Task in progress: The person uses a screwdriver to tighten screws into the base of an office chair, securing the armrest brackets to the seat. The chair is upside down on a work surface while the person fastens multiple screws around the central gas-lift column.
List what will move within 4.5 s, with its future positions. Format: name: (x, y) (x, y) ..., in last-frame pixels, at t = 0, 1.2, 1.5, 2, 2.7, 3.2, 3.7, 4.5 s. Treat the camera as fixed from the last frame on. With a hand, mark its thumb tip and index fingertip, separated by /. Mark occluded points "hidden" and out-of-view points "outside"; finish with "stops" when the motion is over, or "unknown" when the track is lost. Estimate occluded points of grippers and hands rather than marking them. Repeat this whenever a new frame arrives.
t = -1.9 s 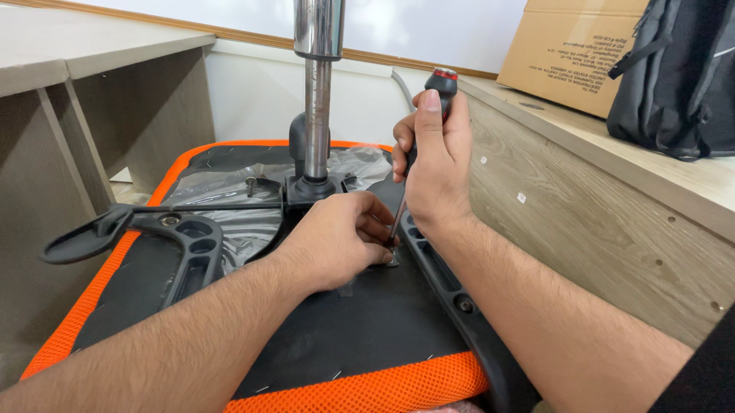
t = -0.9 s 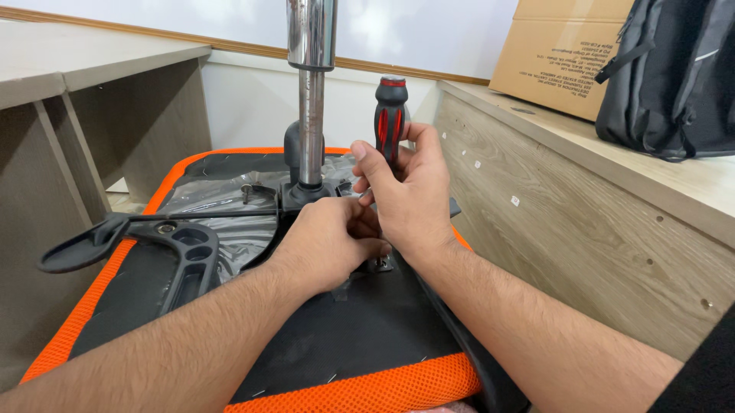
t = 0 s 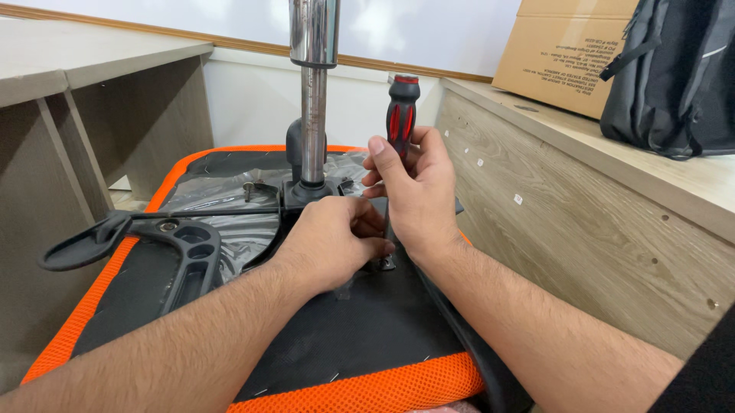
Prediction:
red and black screwdriver: (397, 153) (393, 153) (400, 156) (397, 150) (394, 155) (388, 159) (388, 160) (448, 169)
left hand: (385, 251)/(374, 240) (385, 250)/(388, 230) (383, 255)/(388, 240) (388, 266)/(385, 244) (388, 260)/(390, 242) (389, 260)/(389, 242) (388, 271)/(387, 243) (386, 267)/(391, 256)
right hand: (379, 141)/(388, 144) (392, 142)/(387, 140) (377, 146)/(385, 151) (382, 145)/(391, 140) (407, 132)/(374, 130) (395, 140)/(374, 144) (369, 155)/(391, 147) (465, 140)/(458, 148)

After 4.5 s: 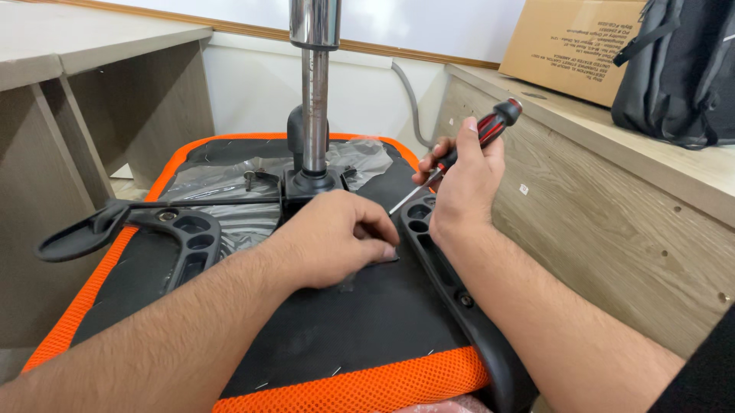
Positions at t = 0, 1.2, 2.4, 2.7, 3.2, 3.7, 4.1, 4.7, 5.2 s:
red and black screwdriver: (454, 155) (393, 160) (469, 121) (461, 117) (444, 128) (448, 122) (451, 123) (448, 124) (446, 130)
left hand: (389, 256)/(394, 245) (318, 177)/(306, 178) (346, 205)/(342, 204) (347, 206)/(343, 205) (346, 208)/(343, 206) (347, 210)/(344, 210) (349, 211)/(345, 210) stops
right hand: (472, 124)/(464, 134) (382, 141)/(383, 147) (449, 97)/(457, 112) (443, 97)/(449, 116) (443, 82)/(438, 113) (462, 71)/(451, 77) (488, 48)/(461, 91) (471, 45)/(445, 86) (467, 63)/(450, 86)

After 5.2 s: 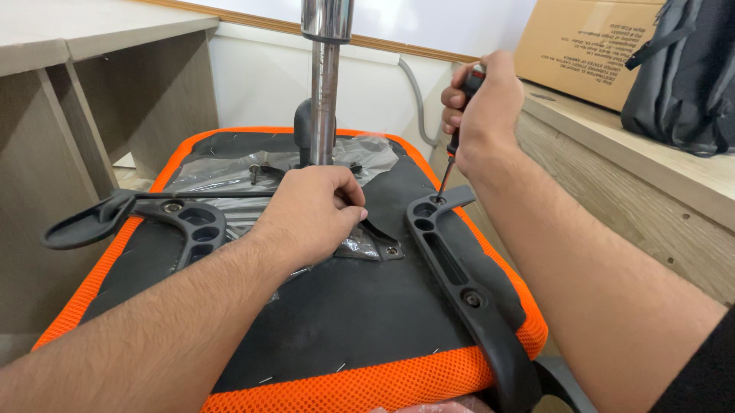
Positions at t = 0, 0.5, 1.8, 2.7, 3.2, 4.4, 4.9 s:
red and black screwdriver: (459, 128) (466, 128) (471, 128) (474, 123) (465, 127) (480, 129) (480, 128)
right hand: (484, 61)/(465, 85) (516, 37)/(484, 78) (512, 54)/(486, 85) (516, 44)/(489, 80) (515, 42)/(486, 77) (531, 59)/(498, 91) (541, 55)/(495, 75)

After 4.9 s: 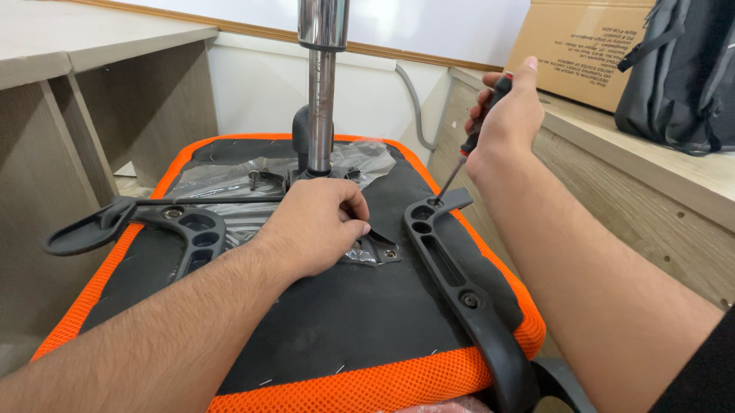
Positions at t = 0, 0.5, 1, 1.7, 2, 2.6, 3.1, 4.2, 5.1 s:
red and black screwdriver: (477, 132) (467, 131) (461, 129) (459, 129) (462, 129) stops
right hand: (535, 59)/(490, 80) (508, 48)/(488, 88) (478, 51)/(462, 87) (486, 42)/(460, 83) (506, 42)/(480, 81) (500, 42)/(476, 85) (494, 64)/(476, 87) (489, 53)/(476, 88) (512, 52)/(484, 92)

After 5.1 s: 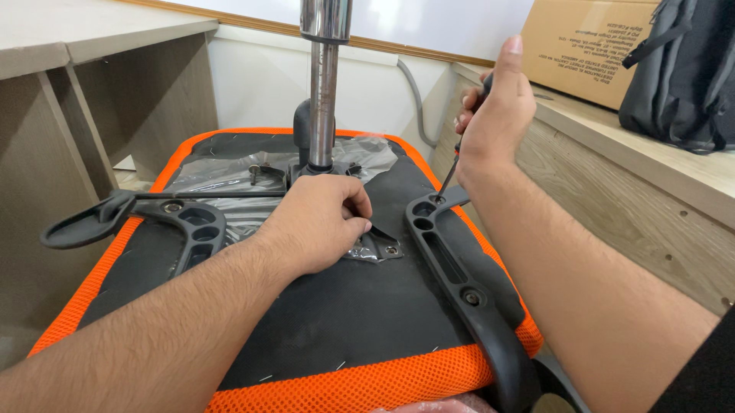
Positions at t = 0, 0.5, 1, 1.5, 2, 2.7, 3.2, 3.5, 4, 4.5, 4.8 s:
red and black screwdriver: (467, 128) (469, 127) (464, 124) (464, 124) (471, 124) (457, 125) (469, 126) (471, 118) (478, 123) (482, 139) (476, 135)
right hand: (519, 45)/(489, 86) (507, 44)/(483, 79) (504, 48)/(476, 76) (499, 43)/(479, 81) (524, 48)/(482, 84) (490, 43)/(471, 80) (508, 50)/(486, 77) (522, 53)/(486, 84) (541, 58)/(502, 84) (477, 84)/(497, 113) (468, 90)/(480, 103)

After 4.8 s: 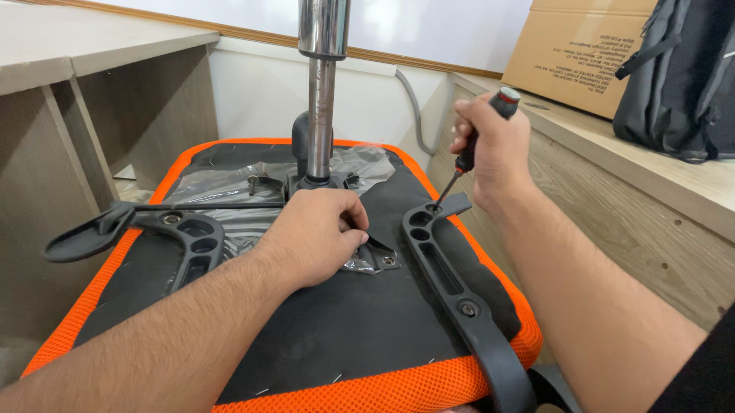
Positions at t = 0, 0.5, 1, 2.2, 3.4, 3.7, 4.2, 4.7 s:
red and black screwdriver: (472, 147) (484, 153) (471, 143) (466, 134) (466, 131) (466, 130) (468, 128) (458, 135)
left hand: (361, 235)/(359, 233) (361, 235)/(359, 232) (362, 233)/(360, 229) (321, 183)/(336, 185) (328, 175)/(324, 183) (326, 176)/(324, 183) (320, 178)/(322, 178) (319, 172)/(317, 159)
right hand: (464, 104)/(476, 116) (492, 85)/(504, 108) (500, 73)/(486, 112) (496, 55)/(472, 103) (504, 62)/(463, 112) (500, 62)/(463, 111) (503, 64)/(465, 112) (471, 61)/(456, 84)

